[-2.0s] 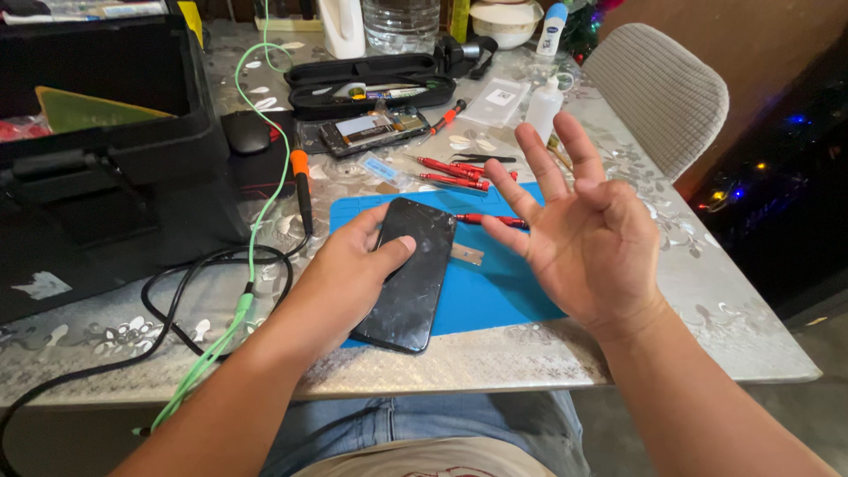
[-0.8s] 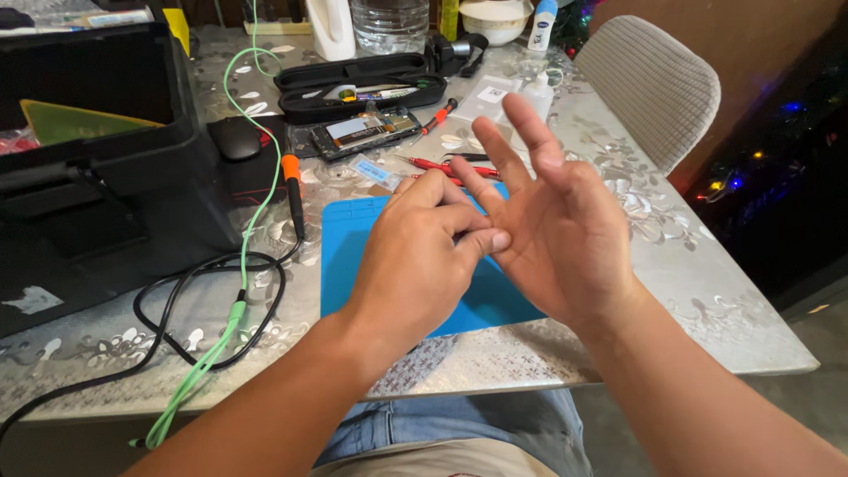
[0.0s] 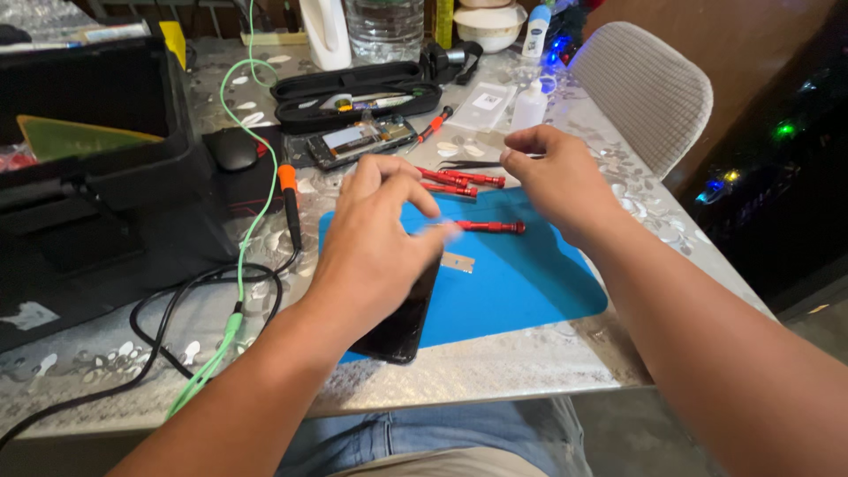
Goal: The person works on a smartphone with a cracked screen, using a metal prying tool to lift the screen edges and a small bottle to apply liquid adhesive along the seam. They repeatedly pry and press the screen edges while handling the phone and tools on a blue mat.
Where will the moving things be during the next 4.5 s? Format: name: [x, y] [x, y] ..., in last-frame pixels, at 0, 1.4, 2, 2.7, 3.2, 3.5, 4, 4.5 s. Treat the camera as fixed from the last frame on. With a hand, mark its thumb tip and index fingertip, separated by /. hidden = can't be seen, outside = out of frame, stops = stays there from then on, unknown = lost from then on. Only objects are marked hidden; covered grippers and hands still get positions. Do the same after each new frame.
small translucent squeeze bottle: [529, 110] [470, 163] [449, 210] [448, 208] [447, 211] stops
left hand: [448, 232]/[427, 214] [433, 187]/[425, 156] [402, 196]/[408, 186] [389, 197]/[393, 190] [380, 191]/[385, 185] [378, 189]/[378, 183] [372, 189]/[368, 171] [383, 193]/[385, 167]
right hand: [506, 155]/[511, 145] [479, 217]/[471, 215] [458, 240]/[465, 197] [462, 239]/[463, 193] [460, 241]/[461, 189] [460, 243]/[458, 190] stops

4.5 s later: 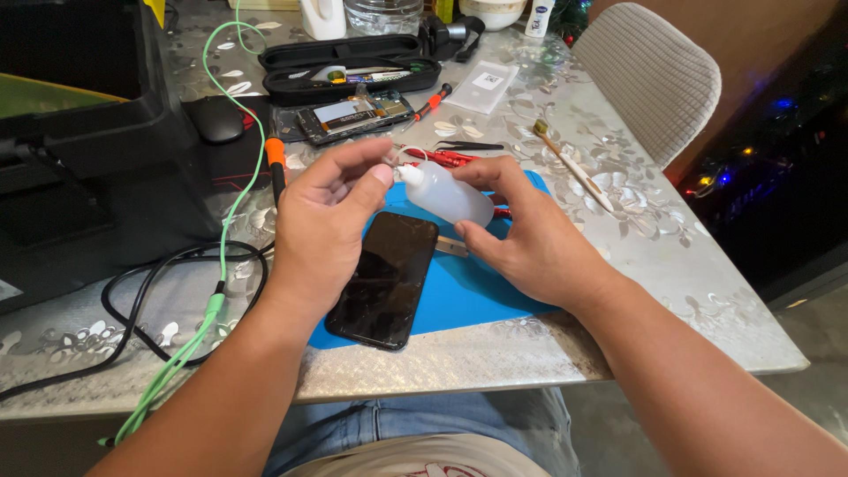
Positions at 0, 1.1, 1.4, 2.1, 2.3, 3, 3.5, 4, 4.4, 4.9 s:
black smartphone with cracked screen: [383, 280] [383, 280] [383, 280] [392, 276] [390, 273] [396, 269] [399, 271] [398, 278] [398, 278] [392, 273]
small translucent squeeze bottle: [448, 195] [447, 199] [468, 183] [476, 174] [484, 167] [504, 151] stops
left hand: [387, 172]/[390, 144] [384, 179]/[377, 165] [395, 206]/[363, 169] [429, 281]/[381, 182] [422, 246]/[394, 181] [418, 237]/[424, 172] [421, 239]/[430, 179] [420, 242]/[429, 188] [422, 245]/[429, 189] [416, 237]/[423, 180]
right hand: [460, 230]/[461, 174] [460, 234]/[457, 177] [474, 219]/[479, 163] [493, 189]/[484, 153] [505, 175]/[505, 147] [531, 143]/[528, 109] stops

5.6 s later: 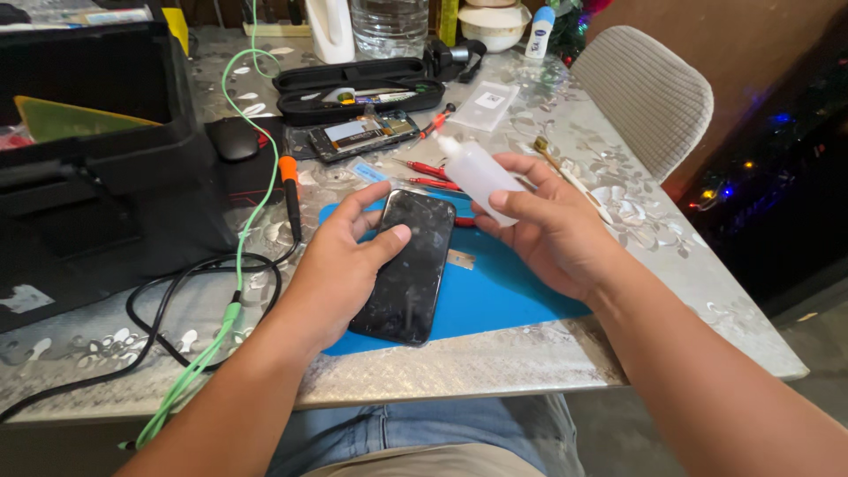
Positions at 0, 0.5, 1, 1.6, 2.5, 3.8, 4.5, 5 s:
black smartphone with cracked screen: [404, 268] [393, 250] [392, 247] [392, 250] [396, 255] [400, 261] [396, 257] [395, 255]
small translucent squeeze bottle: [482, 180] [487, 175] [487, 180] [488, 181] [521, 165] [584, 161] [579, 166] [579, 166]
left hand: [404, 231]/[392, 186] [376, 216]/[364, 189] [371, 216]/[358, 187] [374, 217]/[362, 187] [381, 222]/[367, 191] [394, 226]/[395, 204] [384, 225]/[385, 199] [381, 225]/[383, 195]
right hand: [499, 199]/[494, 163] [508, 179]/[507, 141] [503, 183]/[510, 133] [504, 185]/[513, 126] [511, 187]/[522, 161] [574, 181]/[627, 138] [456, 279]/[405, 270] [457, 262]/[419, 224]

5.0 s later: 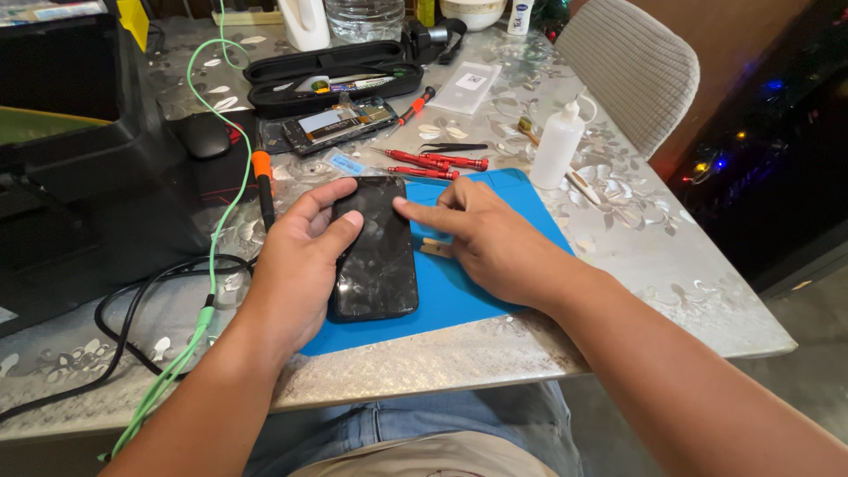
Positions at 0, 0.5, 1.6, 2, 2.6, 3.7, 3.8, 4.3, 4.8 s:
black smartphone with cracked screen: [372, 248] [368, 242] [372, 245] [373, 249] [360, 238] [394, 223] [392, 218] [393, 220] [386, 218]
thin metal razor blade: [436, 248] [436, 248] [434, 248] [434, 249] [432, 254] [463, 162] [463, 163] [456, 171] [457, 173]
left hand: [356, 217]/[357, 186] [347, 213]/[348, 180] [359, 215]/[356, 180] [359, 213]/[362, 180] [347, 202]/[348, 170] [377, 201]/[383, 157] [375, 196]/[381, 154] [379, 200]/[387, 148] [368, 200]/[368, 144]
right hand: [437, 252]/[394, 214] [449, 253]/[396, 224] [430, 258]/[445, 241] [431, 257]/[451, 247] [430, 257]/[448, 244] [470, 172]/[475, 165] [471, 173]/[473, 168] [464, 182]/[467, 174] [461, 186]/[462, 175]

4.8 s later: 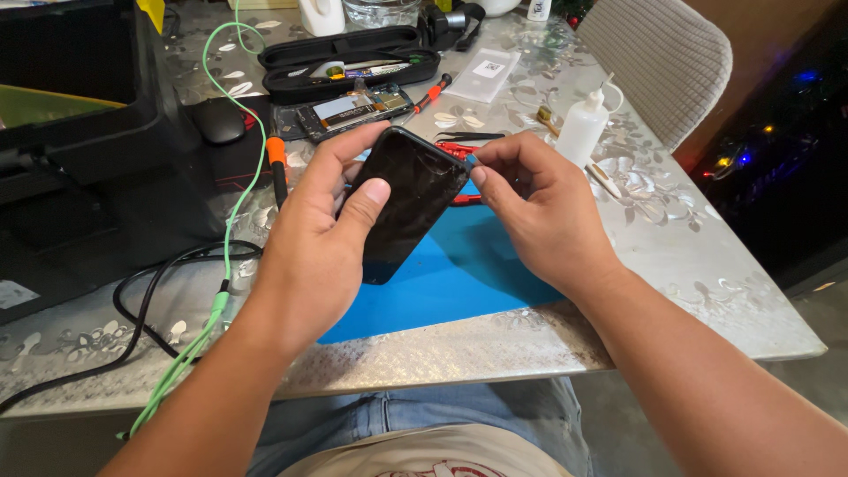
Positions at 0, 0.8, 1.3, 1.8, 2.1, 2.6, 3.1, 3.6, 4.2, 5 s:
thin metal razor blade: [473, 162] [471, 163] [476, 158] [471, 120] [461, 148] [451, 156] [449, 157] [446, 157] [445, 158] [449, 147]
left hand: [384, 187]/[385, 130] [390, 191]/[394, 129] [396, 195]/[407, 132] [394, 189]/[403, 126] [390, 194]/[393, 126] [399, 202]/[405, 133] stops
right hand: [478, 174]/[479, 163] [479, 177]/[478, 166] [487, 170]/[490, 161] [483, 135]/[485, 123] [470, 162]/[477, 144] [460, 173]/[472, 154] [457, 174]/[469, 157] [453, 178]/[462, 164] [455, 175]/[466, 160] [462, 167]/[463, 144]

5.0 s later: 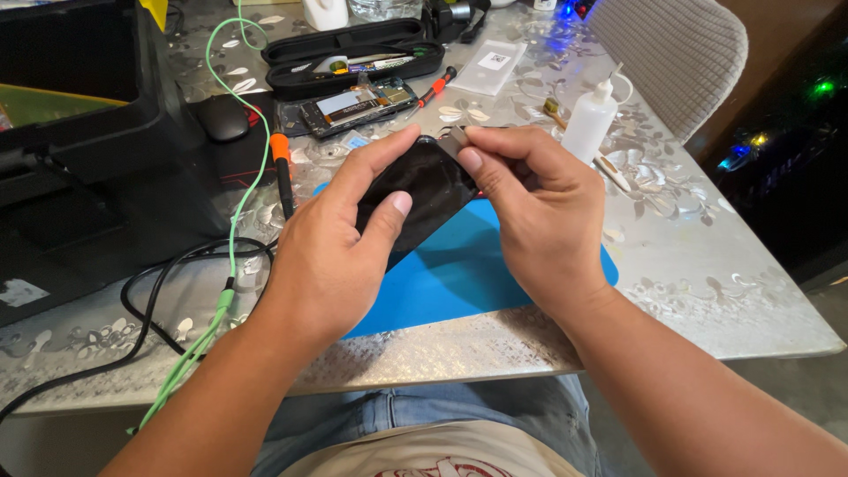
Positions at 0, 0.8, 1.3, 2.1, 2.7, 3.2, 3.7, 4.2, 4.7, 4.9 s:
black smartphone with cracked screen: [411, 205] [409, 206] [412, 208] [394, 200] [398, 202] [399, 202] [407, 204] [407, 206] [377, 213] [364, 212]
thin metal razor blade: [454, 142] [449, 154] [456, 143] [468, 135] [457, 147] [456, 143] [454, 146] [447, 146] [405, 134] [404, 134]
left hand: [403, 202]/[409, 128] [411, 208]/[411, 130] [410, 213]/[401, 148] [387, 195]/[372, 110] [392, 199]/[380, 115] [392, 198]/[383, 120] [393, 197]/[394, 128] [420, 198]/[406, 148] [404, 193]/[362, 140] [396, 192]/[345, 137]
right hand: [468, 162]/[469, 139] [459, 175]/[468, 161] [468, 161]/[471, 136] [481, 154]/[488, 146] [470, 166]/[473, 158] [472, 163]/[468, 153] [471, 159]/[463, 127] [465, 159]/[455, 133] [425, 146]/[407, 108] [422, 151]/[412, 122]

